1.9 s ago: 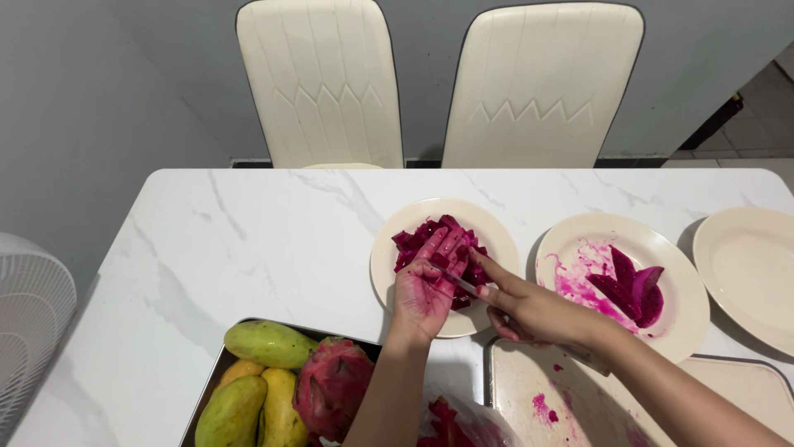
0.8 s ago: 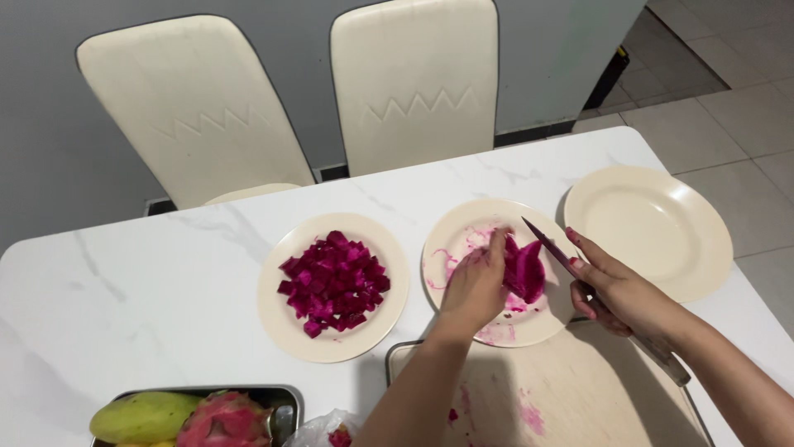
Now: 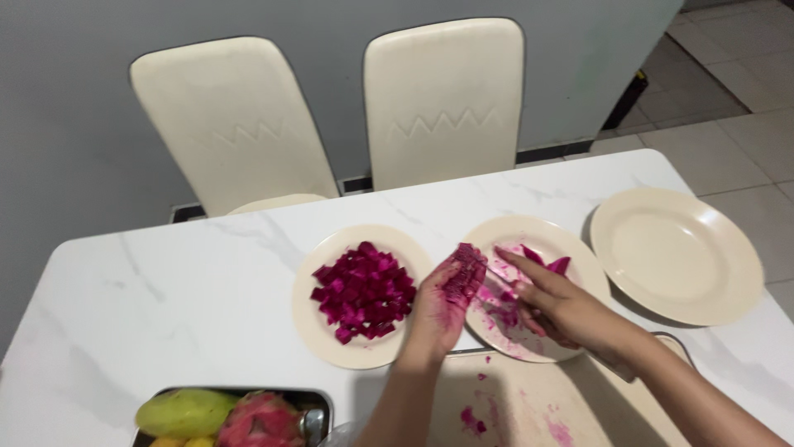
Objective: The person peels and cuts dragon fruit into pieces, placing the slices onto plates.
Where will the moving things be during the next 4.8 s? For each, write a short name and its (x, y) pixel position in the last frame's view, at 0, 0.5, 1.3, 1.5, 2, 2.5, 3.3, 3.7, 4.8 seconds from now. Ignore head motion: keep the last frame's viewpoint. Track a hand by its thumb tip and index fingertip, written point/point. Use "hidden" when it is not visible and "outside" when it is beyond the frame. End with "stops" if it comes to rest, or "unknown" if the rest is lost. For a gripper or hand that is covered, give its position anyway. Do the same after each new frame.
kitchen knife: (543, 313) (439, 298) (428, 304) (432, 307) (435, 313) (441, 321) (435, 317) (432, 317) (551, 297)
dragon fruit slice: (463, 276) (368, 290) (359, 281) (364, 280) (365, 280) (368, 277) (366, 275) (362, 278) hidden
left hand: (457, 266)/(467, 254) (369, 282)/(375, 263) (360, 287)/(365, 254) (362, 289)/(365, 258) (362, 295)/(364, 258) (365, 294)/(367, 250) (357, 282)/(359, 244) (354, 291)/(359, 245) (411, 305)/(412, 265)
right hand: (518, 285)/(502, 254) (410, 285)/(402, 255) (398, 290)/(392, 258) (402, 291)/(400, 257) (404, 294)/(402, 262) (403, 306)/(409, 267) (407, 299)/(398, 266) (402, 306)/(399, 265) (535, 275)/(539, 246)

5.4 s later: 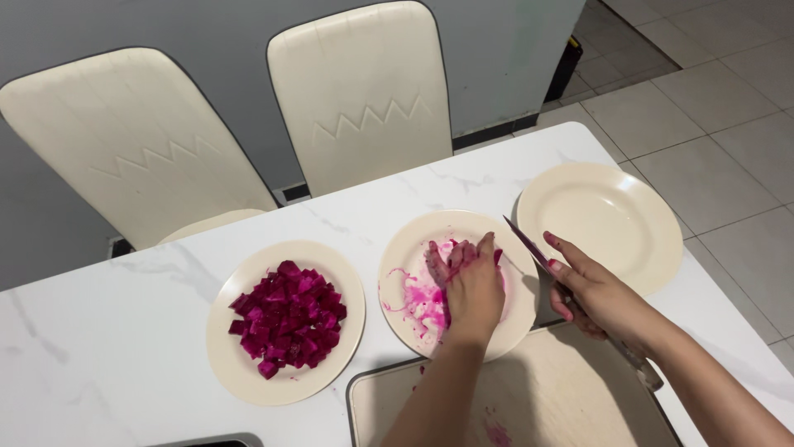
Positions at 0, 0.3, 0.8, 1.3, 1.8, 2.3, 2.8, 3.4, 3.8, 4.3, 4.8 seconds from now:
kitchen knife: (576, 298) (577, 290) (407, 308) (371, 303) (370, 316) (378, 320) (372, 333) (437, 318) (556, 300) (561, 302) (538, 296)
dragon fruit slice: (496, 258) (472, 263) (310, 302) (279, 320) (286, 319) (282, 315) (274, 314) (278, 309) hidden hidden hidden
dragon fruit slice: (461, 257) (461, 257) (461, 257) (461, 257) (461, 257) (461, 257) (461, 257) (461, 257) (461, 257) (438, 248) (427, 244)
left hand: (493, 270)/(488, 234) (478, 265)/(476, 246) (318, 297)/(316, 272) (294, 309)/(297, 278) (300, 311)/(303, 275) (277, 324)/(302, 280) (259, 321)/(293, 274) (303, 287)/(289, 266) (477, 263)/(450, 232) (456, 268)/(446, 227) (449, 273)/(442, 219)
right hand: (548, 261)/(543, 237) (553, 251)/(550, 231) (371, 292)/(368, 259) (333, 293)/(336, 262) (337, 308)/(336, 272) (342, 315)/(343, 271) (340, 326)/(342, 285) (410, 305)/(410, 264) (533, 263)/(531, 236) (539, 263)/(537, 236) (515, 259)/(515, 236)

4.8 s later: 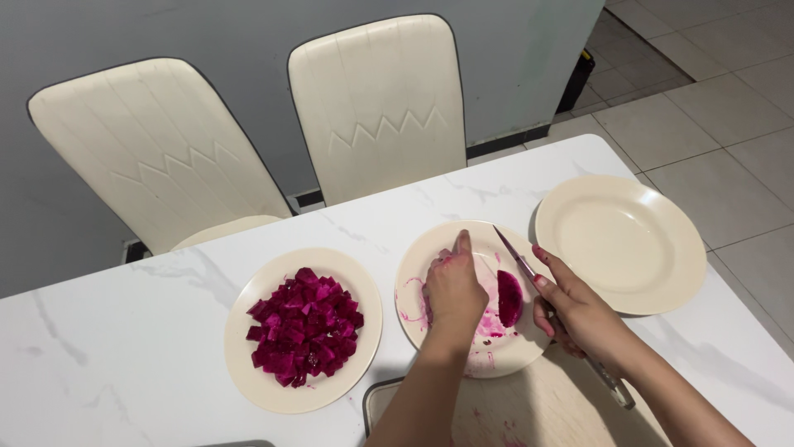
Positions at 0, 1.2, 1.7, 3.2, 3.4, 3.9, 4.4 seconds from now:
kitchen knife: (558, 313) (545, 317) (434, 316) (383, 344) (387, 352) (399, 339) (532, 337)
dragon fruit slice: (444, 257) (459, 270) (372, 306) (321, 317) (320, 317) (311, 318) hidden
left hand: (465, 286)/(458, 231) (462, 278)/(462, 268) (376, 308)/(380, 282) (311, 332)/(318, 286) (308, 334)/(316, 283) (306, 318)/(284, 270) (445, 300)/(434, 261)
right hand: (535, 275)/(534, 250) (521, 280)/(516, 258) (409, 308)/(396, 270) (348, 336)/(347, 290) (349, 345)/(342, 295) (373, 326)/(358, 307) (513, 298)/(495, 292)

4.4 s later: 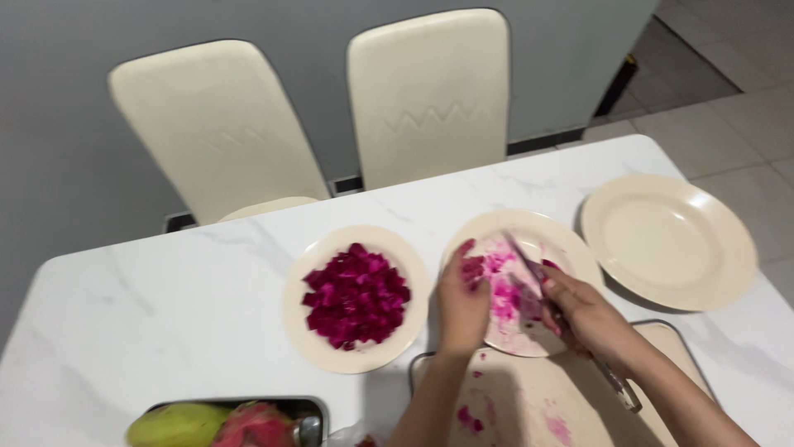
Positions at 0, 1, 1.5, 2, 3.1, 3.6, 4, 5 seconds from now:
kitchen knife: (566, 320) (603, 355) (597, 357) (571, 304) (424, 301) (426, 306) (426, 310) (439, 310)
dragon fruit slice: (546, 279) (539, 279) (521, 268) (477, 256) (345, 298) (353, 295) (358, 293) (365, 281)
left hand: (481, 280)/(471, 242) (529, 288)/(514, 262) (520, 271)/(507, 255) (480, 258)/(479, 235) (331, 288)/(349, 263) (305, 274)/(361, 253) (294, 279)/(364, 256) (351, 263)/(330, 227)
right hand: (549, 281)/(529, 277) (581, 304)/(569, 292) (571, 303)/(550, 293) (547, 268)/(522, 236) (397, 288)/(391, 258) (395, 297)/(389, 256) (392, 303)/(386, 258) (420, 293)/(421, 257)

